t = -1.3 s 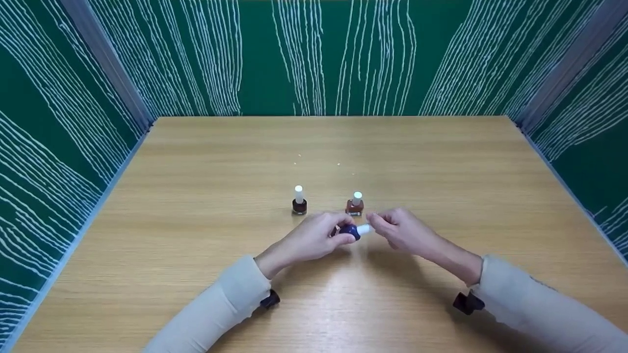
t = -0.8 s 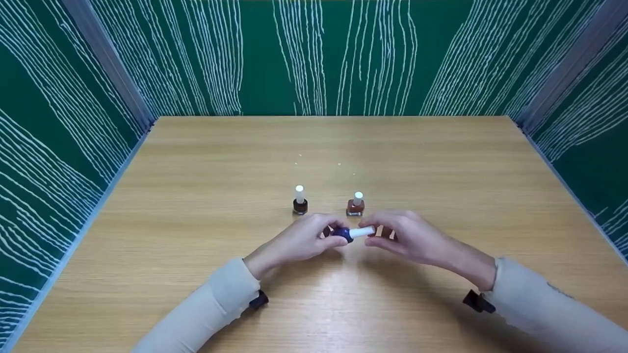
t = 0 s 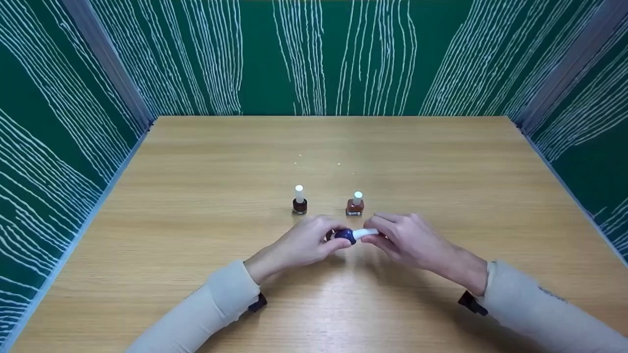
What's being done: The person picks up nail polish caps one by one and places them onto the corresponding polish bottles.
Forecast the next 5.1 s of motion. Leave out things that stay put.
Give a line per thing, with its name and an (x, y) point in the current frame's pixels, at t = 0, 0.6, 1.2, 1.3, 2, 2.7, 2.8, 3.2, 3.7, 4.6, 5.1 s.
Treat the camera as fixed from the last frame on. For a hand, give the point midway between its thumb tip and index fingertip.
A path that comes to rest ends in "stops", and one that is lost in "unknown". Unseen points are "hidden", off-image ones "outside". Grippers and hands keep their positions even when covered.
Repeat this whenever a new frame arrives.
blue nail polish bottle: (344, 236) (344, 246) (346, 240) (347, 240) (353, 245) (368, 228) (376, 223) (399, 208) (408, 196) stops
white nail polish cap: (365, 232) (366, 241) (368, 237) (369, 237) (373, 241) (387, 219) (393, 213) (410, 194) (414, 183) stops
left hand: (364, 238) (363, 246) (365, 239) (366, 240) (368, 246) (384, 229) (392, 224) (412, 207) (415, 195) (417, 195) (420, 191)
right hand: (378, 235) (375, 245) (378, 240) (379, 241) (382, 244) (396, 225) (402, 222) (417, 213) (423, 197) stops

